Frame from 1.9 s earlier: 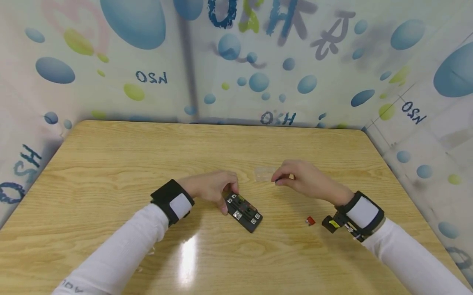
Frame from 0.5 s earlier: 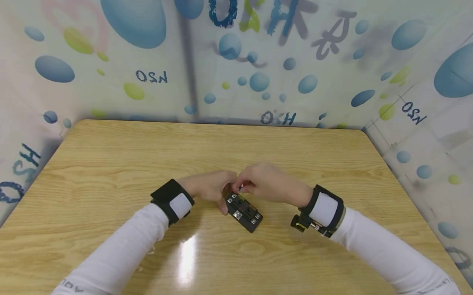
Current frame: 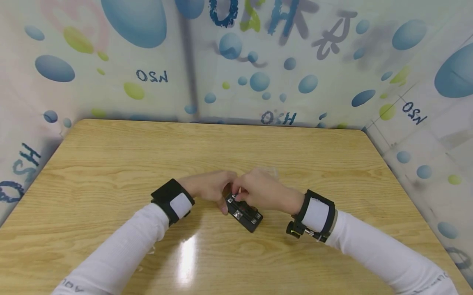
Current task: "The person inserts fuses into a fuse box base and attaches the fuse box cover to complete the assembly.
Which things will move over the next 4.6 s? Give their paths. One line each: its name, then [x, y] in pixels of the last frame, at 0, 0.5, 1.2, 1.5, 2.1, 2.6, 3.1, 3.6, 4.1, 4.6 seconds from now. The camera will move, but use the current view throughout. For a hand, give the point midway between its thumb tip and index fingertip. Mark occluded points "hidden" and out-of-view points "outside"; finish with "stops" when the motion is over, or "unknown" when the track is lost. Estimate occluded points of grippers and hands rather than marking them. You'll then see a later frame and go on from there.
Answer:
right hand: [230, 198] [231, 201] [233, 203] [232, 203] [238, 206] [237, 205] [233, 205] [235, 205] [234, 207] [230, 203]

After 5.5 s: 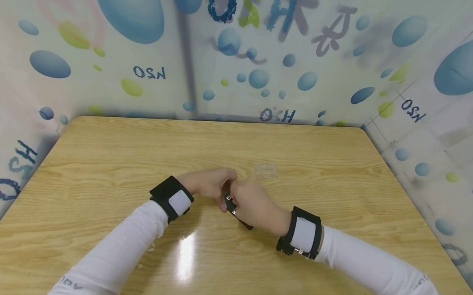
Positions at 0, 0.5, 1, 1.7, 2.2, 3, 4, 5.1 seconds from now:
right hand: [231, 202] [229, 197] [246, 180] [266, 178] [285, 179] [298, 207] [305, 213] [302, 197]

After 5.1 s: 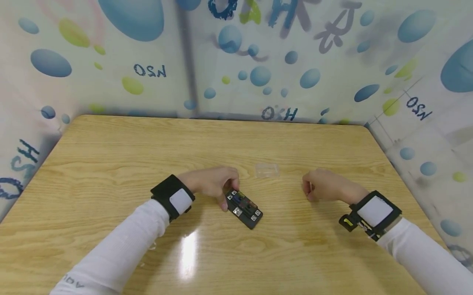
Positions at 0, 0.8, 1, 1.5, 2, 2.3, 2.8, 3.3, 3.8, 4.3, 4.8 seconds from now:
red blade fuse: hidden [305, 187] [300, 182] [292, 179] [275, 173] [256, 180] [247, 195] [247, 204] hidden hidden hidden
right hand: [304, 196] [299, 193] [294, 185] [286, 181] [269, 177] [254, 183] [242, 200] [245, 206] [243, 208] [243, 210] [243, 212]

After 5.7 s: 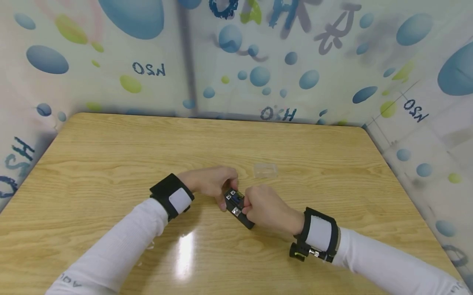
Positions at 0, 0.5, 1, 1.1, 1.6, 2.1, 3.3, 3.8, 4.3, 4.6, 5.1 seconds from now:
right hand: [243, 211] [242, 211] [242, 213] [241, 213] [241, 212] [241, 210] [271, 170] [269, 159] [251, 167] [247, 175] [249, 174]

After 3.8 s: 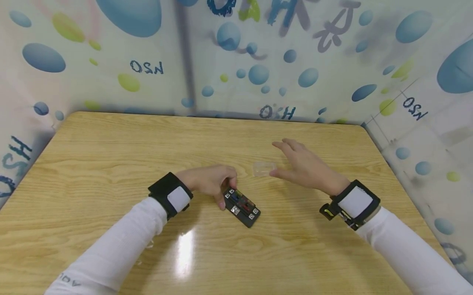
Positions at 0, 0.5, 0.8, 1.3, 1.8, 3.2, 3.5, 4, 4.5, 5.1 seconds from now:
clear plastic fuse box cover: [265, 169] [265, 169] hidden hidden hidden [268, 166] [274, 158] [278, 148] [274, 146] [258, 155]
right hand: [268, 158] [250, 166] [246, 174] [248, 173] [252, 171] [266, 164] [270, 154] [271, 146] [268, 143] [251, 155]

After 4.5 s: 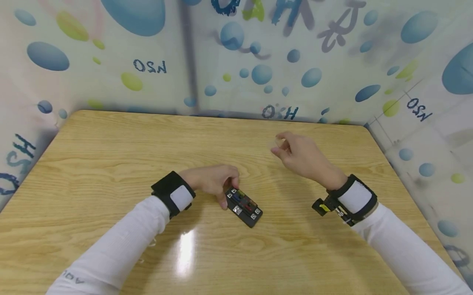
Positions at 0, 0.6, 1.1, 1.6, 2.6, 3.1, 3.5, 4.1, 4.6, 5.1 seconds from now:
clear plastic fuse box cover: [277, 146] [261, 155] [241, 176] [238, 195] stops
right hand: [270, 143] [254, 155] [238, 181] [236, 197] [233, 200] [235, 199] [235, 199] [235, 199] [232, 200] [231, 200]

